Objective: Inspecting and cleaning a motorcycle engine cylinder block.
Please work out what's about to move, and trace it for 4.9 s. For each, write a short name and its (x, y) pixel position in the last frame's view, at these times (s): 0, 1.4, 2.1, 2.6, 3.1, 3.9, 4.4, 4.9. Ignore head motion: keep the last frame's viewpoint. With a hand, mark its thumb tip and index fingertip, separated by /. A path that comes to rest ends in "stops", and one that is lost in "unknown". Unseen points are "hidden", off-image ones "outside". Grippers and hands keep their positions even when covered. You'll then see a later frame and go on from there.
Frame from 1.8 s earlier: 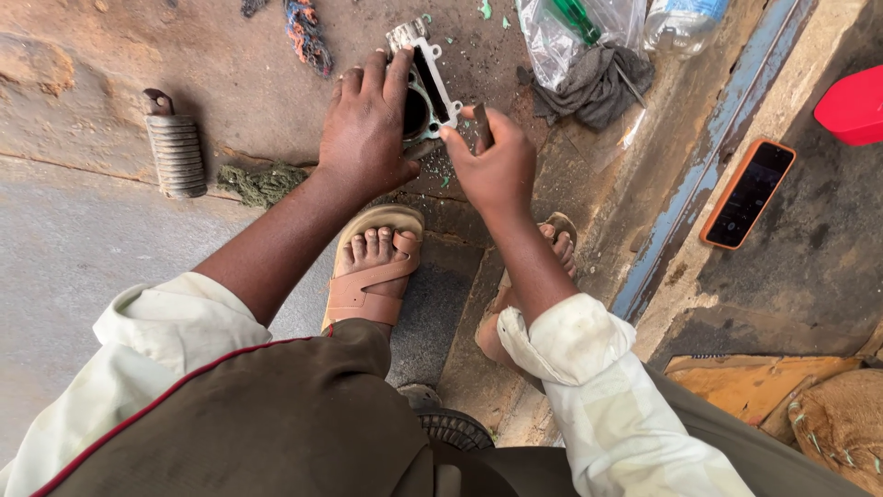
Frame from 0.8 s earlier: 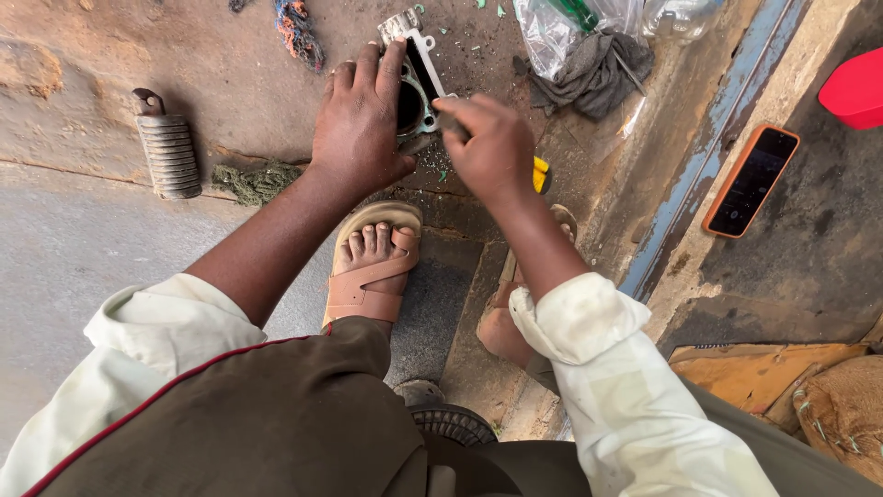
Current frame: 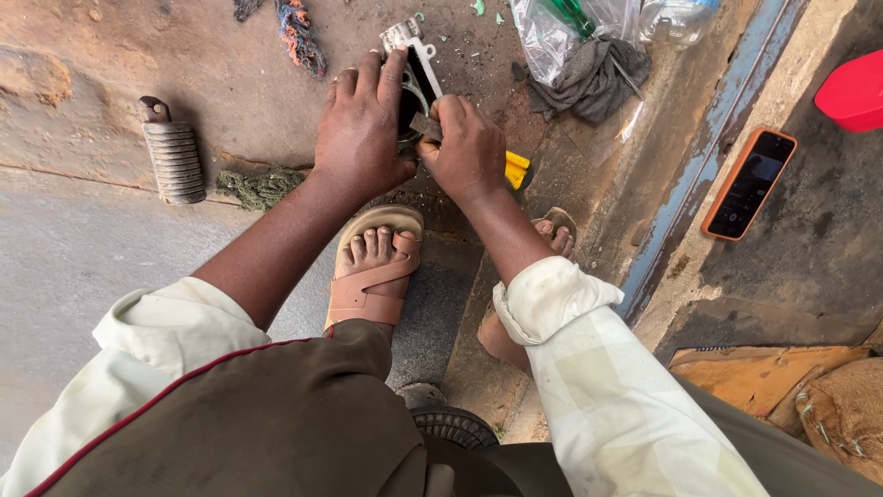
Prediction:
yellow utility knife: (513, 167) (458, 239) (462, 232) (470, 239) (456, 233) (457, 226) (458, 222) (449, 230)
left hand: (404, 161)/(391, 48) (408, 166)/(396, 46) (409, 168)/(399, 50) (400, 174)/(388, 51) (404, 174)/(392, 48) (408, 164)/(379, 31) (409, 165)/(377, 35) (399, 166)/(363, 33)
right hand: (426, 132)/(438, 114) (442, 140)/(447, 101) (442, 145)/(451, 127) (450, 144)/(459, 119) (443, 145)/(451, 123) (445, 127)/(442, 117) (440, 130)/(440, 106) (442, 124)/(440, 107)

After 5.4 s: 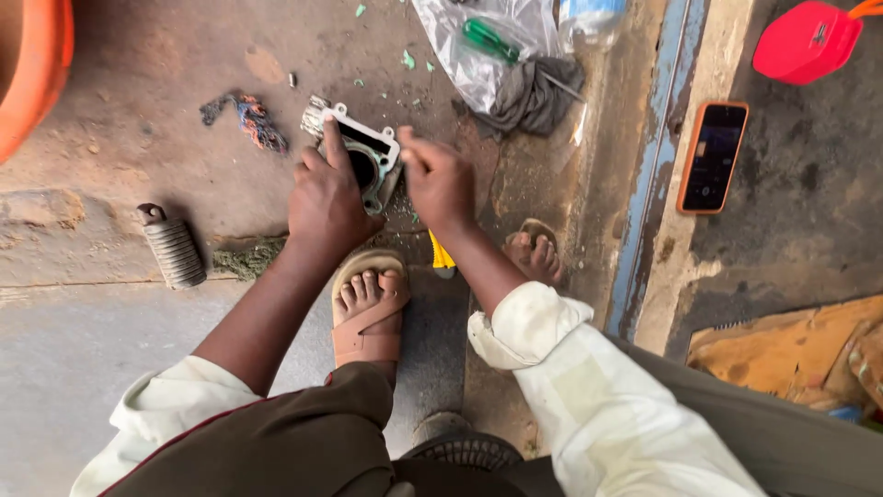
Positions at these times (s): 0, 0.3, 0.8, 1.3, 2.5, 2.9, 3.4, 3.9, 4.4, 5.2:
yellow utility knife: (439, 248) (450, 252) (483, 206) (474, 211) (480, 200) (501, 180) (481, 231) (494, 226) (493, 229) (483, 222)
right hand: (414, 147)/(410, 123) (383, 149)/(376, 133) (400, 148)/(389, 123) (386, 162)/(393, 163) (390, 159)/(396, 167) (429, 167)/(432, 165) (414, 154)/(424, 154) (428, 149)/(435, 153) (417, 152)/(423, 150) (401, 160)/(401, 141)

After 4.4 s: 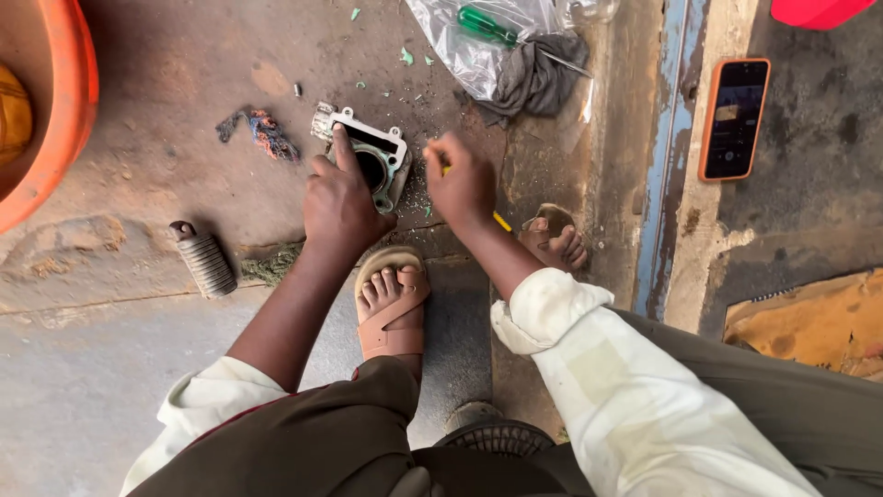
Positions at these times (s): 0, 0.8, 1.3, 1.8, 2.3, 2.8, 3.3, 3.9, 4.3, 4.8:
yellow utility knife: (498, 220) (487, 214) (484, 198) (486, 196) (423, 188) (423, 196) (416, 188) hidden hidden hidden
left hand: (389, 219)/(324, 121) (388, 215)/(318, 115) (384, 217)/(318, 120) (383, 215)/(317, 118) (385, 212)/(319, 117) (385, 213)/(321, 120) (400, 202)/(309, 124) (396, 201)/(310, 125) (399, 206)/(310, 126) (397, 197)/(309, 121)
right hand: (416, 150)/(421, 147) (399, 159)/(398, 141) (397, 142)/(394, 138) (397, 140)/(392, 122) (396, 173)/(394, 160) (400, 177)/(398, 159) (398, 168)/(395, 145) (399, 163)/(394, 151) (405, 162)/(398, 154) (401, 171)/(392, 156)

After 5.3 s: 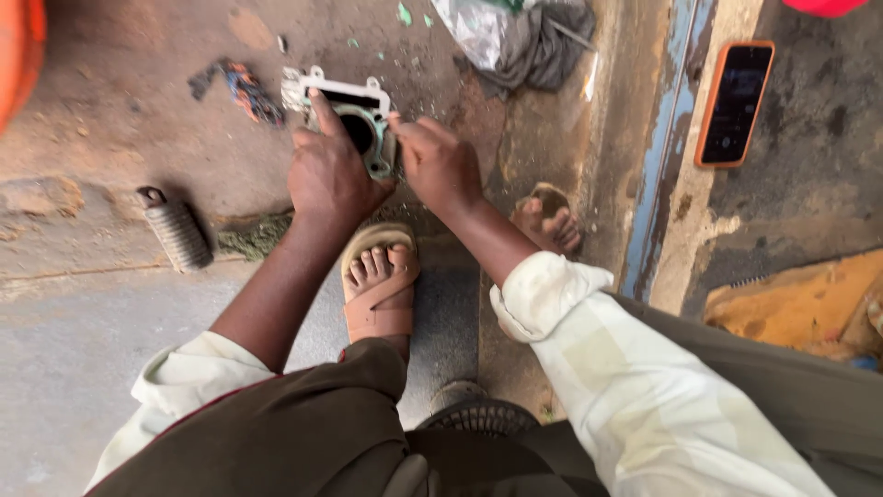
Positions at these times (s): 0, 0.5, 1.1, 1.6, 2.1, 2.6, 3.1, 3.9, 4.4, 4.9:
yellow utility knife: hidden hidden hidden hidden hidden hidden (439, 239) (481, 194) (493, 190) (485, 172)
right hand: (399, 137)/(386, 120) (397, 131)/(386, 125) (391, 123)/(380, 101) (391, 129)/(375, 110) (390, 135)/(374, 115) (395, 126)/(382, 112) (389, 151)/(382, 126) (384, 138)/(377, 121) (385, 131)/(382, 124) (381, 129)/(378, 117)

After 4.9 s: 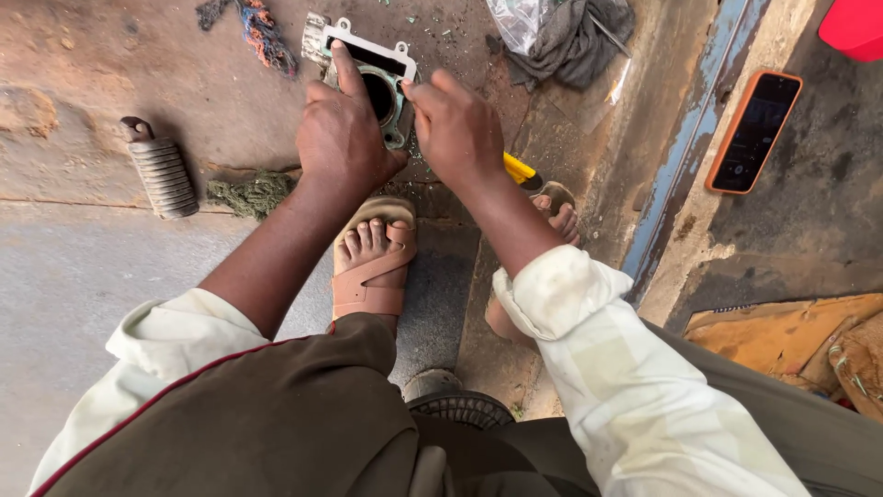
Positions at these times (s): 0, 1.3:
yellow utility knife: (513, 167) (534, 151)
right hand: (414, 105)/(413, 92) (433, 100)/(419, 77)

